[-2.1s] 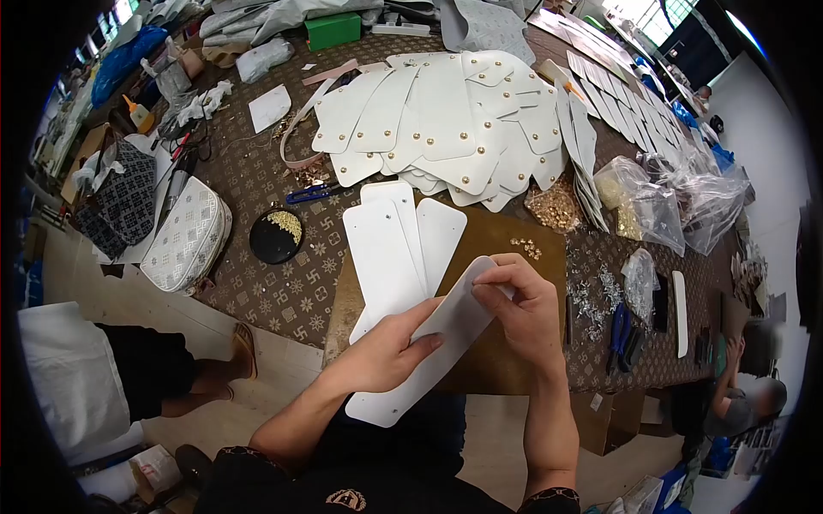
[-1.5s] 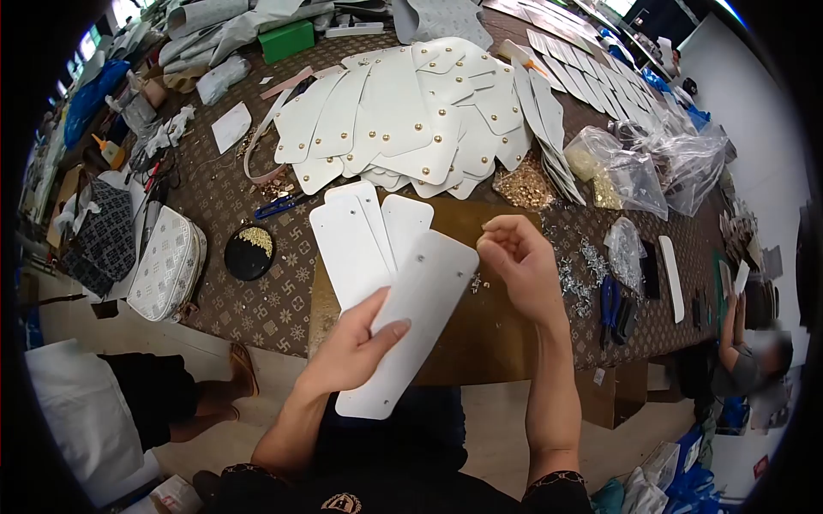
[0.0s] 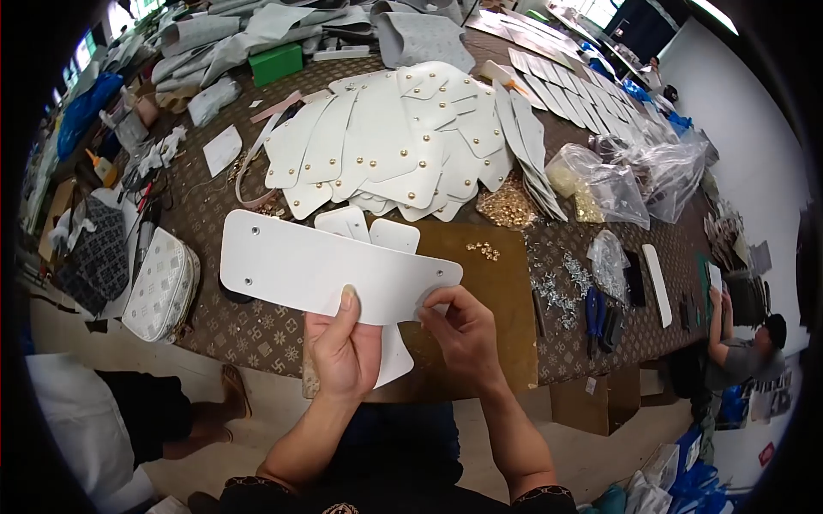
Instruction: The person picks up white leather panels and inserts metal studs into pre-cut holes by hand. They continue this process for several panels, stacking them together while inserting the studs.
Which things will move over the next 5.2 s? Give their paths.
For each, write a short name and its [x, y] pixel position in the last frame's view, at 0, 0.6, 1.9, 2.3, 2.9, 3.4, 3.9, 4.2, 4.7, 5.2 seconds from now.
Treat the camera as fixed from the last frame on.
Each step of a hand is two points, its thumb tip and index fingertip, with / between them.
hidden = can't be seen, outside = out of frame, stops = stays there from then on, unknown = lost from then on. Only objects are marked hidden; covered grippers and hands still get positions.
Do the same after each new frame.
white leather panel: [341, 267] [536, 134] [527, 137] stops
white leather panel: [386, 344] [356, 303] [325, 283] [340, 276] [359, 275] [362, 283] [364, 288] [362, 298] [355, 287] [334, 275]
left hand: [346, 293]/[339, 256] [380, 308]/[324, 258] [301, 286]/[304, 273] [330, 292]/[316, 272] [369, 305]/[343, 277] [383, 315]/[355, 284] [383, 320]/[357, 286] [379, 324]/[360, 294] [392, 322]/[386, 308] [352, 290]/[357, 284]
right hand: [425, 315]/[426, 308] [564, 192]/[556, 185] [463, 312]/[465, 308] [488, 302]/[489, 300] [474, 313]/[476, 305] [473, 311]/[474, 303] [467, 309]/[475, 294] [469, 320]/[469, 309] [459, 311]/[458, 304] [468, 271]/[470, 269]

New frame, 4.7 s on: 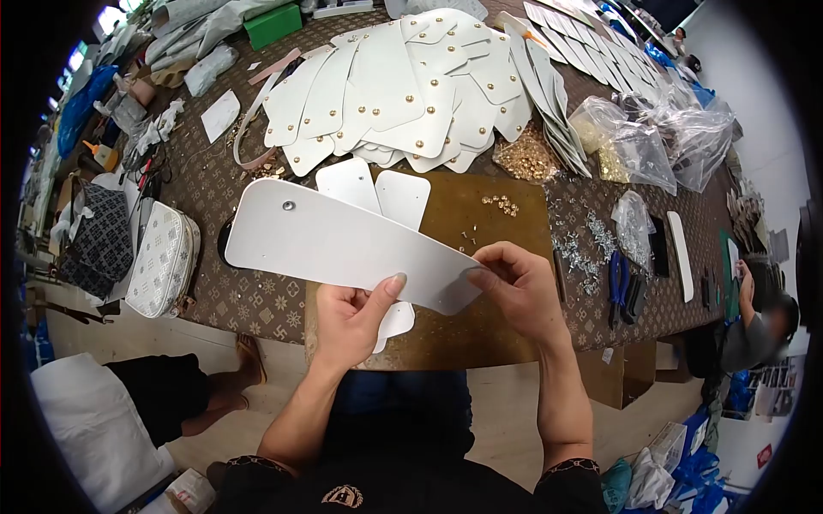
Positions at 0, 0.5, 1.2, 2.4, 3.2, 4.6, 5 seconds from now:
white leather panel: [356, 245] [335, 233] [350, 232] [353, 243] [422, 343] [551, 75] [543, 76]
white leather panel: [350, 190] [350, 190] [350, 190] [350, 190] [350, 190] [350, 190] [361, 252]
left hand: [396, 284]/[390, 268] [351, 249]/[358, 242] [369, 248]/[376, 231] [351, 265]/[335, 231] [398, 362]/[430, 316] [377, 246]/[318, 201] [373, 254]/[322, 203]
right hand: [472, 272]/[471, 264] [483, 227]/[485, 224] [437, 278]/[447, 267] [460, 266]/[462, 260] [479, 275]/[482, 265] [616, 138]/[617, 126] [504, 252]/[504, 239]

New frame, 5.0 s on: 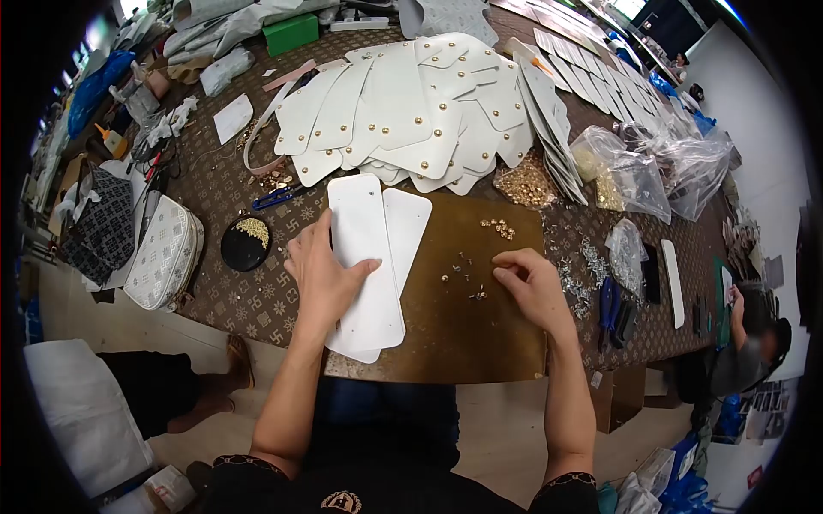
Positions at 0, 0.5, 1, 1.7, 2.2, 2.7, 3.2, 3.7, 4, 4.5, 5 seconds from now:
white leather panel: [365, 263] [371, 282] [349, 282] [328, 321] [349, 376] [357, 368] [340, 290] [324, 253] [318, 239] [311, 233] [325, 231]
left hand: [373, 268]/[327, 214] [355, 248]/[336, 234] [342, 245]/[336, 241] [369, 278]/[372, 257] [408, 327]/[417, 298] [411, 327]/[428, 303] [333, 255]/[345, 247] [335, 254]/[330, 228] [360, 254]/[342, 229] [373, 267]/[353, 232] [362, 259]/[350, 235]
right hand: [499, 273]/[499, 261] [489, 285]/[489, 280] [494, 280]/[496, 281] [491, 287]/[491, 285] [471, 284]/[474, 273] [468, 288]/[471, 278] [490, 272]/[489, 260] [491, 257]/[493, 257] [479, 285]/[483, 273] [459, 287]/[462, 278] [480, 277]/[482, 266]

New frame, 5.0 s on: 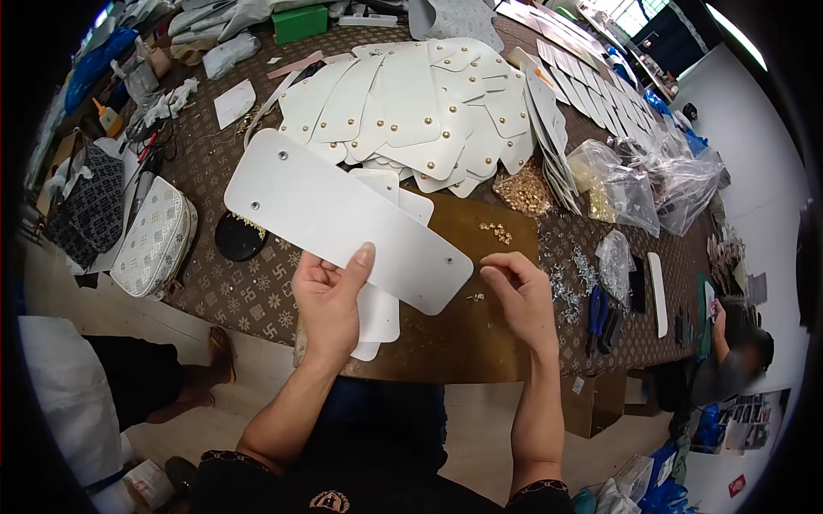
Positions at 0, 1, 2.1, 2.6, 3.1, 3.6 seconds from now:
white leather panel: [350, 221] [362, 228] [389, 230] [515, 134] [588, 122] [555, 117]
white leather panel: [378, 188] [378, 188] [378, 188] [378, 188] [378, 188] [392, 240]
left hand: [372, 253]/[360, 229] [380, 256]/[369, 234] [403, 265]/[395, 237] [445, 237]/[433, 195] [383, 277]/[352, 224] [365, 264]/[343, 220]
right hand: [482, 278]/[484, 268] [449, 289]/[460, 279] [460, 293]/[470, 285] [531, 248]/[538, 245] [591, 171]/[591, 167] [470, 283]/[475, 274]

